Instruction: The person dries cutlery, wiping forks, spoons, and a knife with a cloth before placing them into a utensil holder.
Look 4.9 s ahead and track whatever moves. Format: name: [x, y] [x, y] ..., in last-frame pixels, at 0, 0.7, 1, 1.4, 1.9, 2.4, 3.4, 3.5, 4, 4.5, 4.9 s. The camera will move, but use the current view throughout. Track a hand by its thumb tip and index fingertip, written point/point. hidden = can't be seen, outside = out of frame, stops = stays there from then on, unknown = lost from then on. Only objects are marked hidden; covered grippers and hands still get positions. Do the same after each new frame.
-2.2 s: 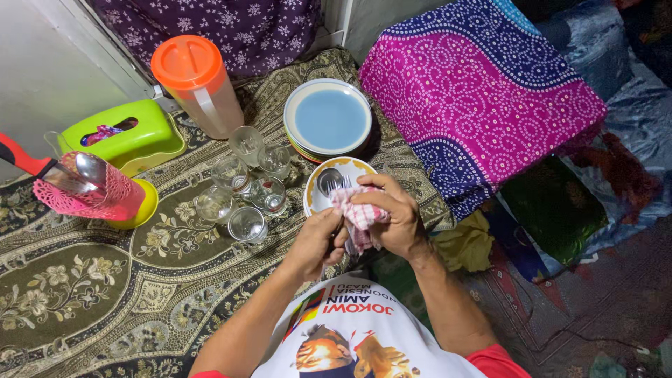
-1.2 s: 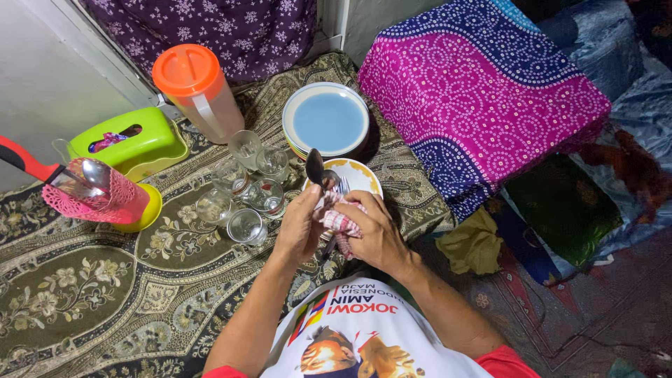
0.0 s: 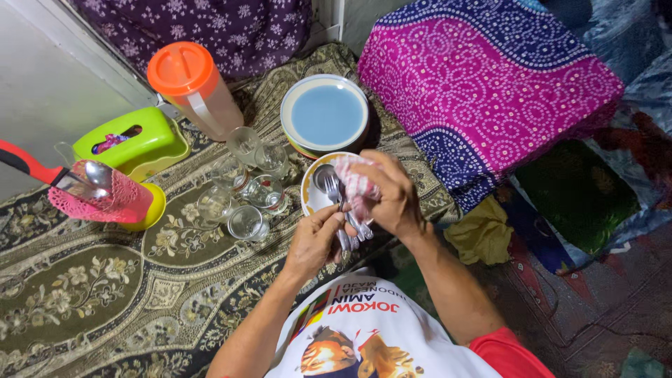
pink and white checkered cloth: [358, 186] [353, 196] [350, 193] [341, 220] [357, 191] [357, 191] [357, 191] [357, 191] [357, 191] [353, 201] [373, 195]
metal spoon: [345, 207] [323, 191] [314, 184] [291, 188] [174, 199] [21, 174] [48, 189] [48, 189] hidden hidden hidden
left hand: [337, 213]/[350, 212] [332, 220]/[337, 206] [315, 207]/[319, 195] [296, 212]/[296, 197] [176, 215]/[174, 212] [33, 186]/[42, 188] [99, 195]/[86, 186] [117, 194]/[108, 181] [266, 192]/[266, 177] [322, 195]/[323, 181] [362, 190]/[355, 166]
right hand: [358, 195]/[353, 169] [349, 185]/[347, 162] [350, 186]/[348, 165] [314, 195]/[312, 171] [194, 209]/[184, 197] [43, 177]/[32, 167] [126, 168]/[128, 169] [144, 167]/[147, 164] [287, 177]/[285, 155] [363, 192]/[352, 173] [389, 191]/[379, 170]

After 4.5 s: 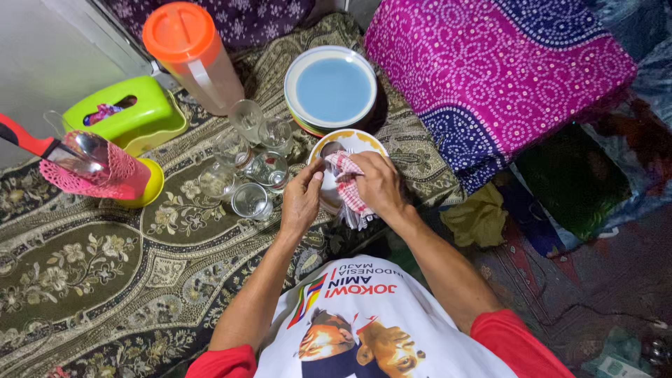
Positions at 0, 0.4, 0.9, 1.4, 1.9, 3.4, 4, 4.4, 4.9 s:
pink and white checkered cloth: [350, 182] [371, 176] [374, 158] [384, 173] [399, 167] [392, 171] [382, 160] [400, 141] [414, 154]
left hand: [319, 174]/[320, 159] [361, 169]/[355, 145] [372, 153]/[361, 141] [381, 154]/[364, 133] [395, 164]/[386, 124] [348, 185]/[342, 168] [357, 187]/[361, 180] [353, 193]/[359, 176] [350, 186]/[347, 167]
right hand: [361, 173]/[351, 152] [388, 172]/[379, 151] [377, 176]/[401, 129] [387, 170]/[382, 160] [413, 163]/[386, 156] [402, 174]/[404, 149] [394, 174]/[387, 151] [400, 159]/[401, 136] [423, 158]/[431, 124]

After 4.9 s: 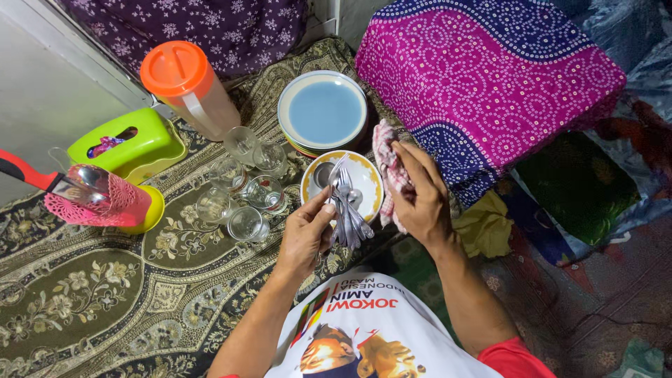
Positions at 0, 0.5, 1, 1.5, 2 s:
pink and white checkered cloth: [391, 173] [367, 166] [354, 196] [352, 204] [373, 192]
metal fork: [333, 189] [344, 200] stops
left hand: [331, 208]/[330, 189] [342, 221]/[346, 208] [341, 219]/[348, 206] [340, 219]/[347, 210] [344, 224]/[351, 210]
right hand: [397, 178]/[400, 145] [372, 189]/[359, 166] [348, 211]/[351, 179] [365, 231]/[350, 198] [376, 214]/[369, 183]

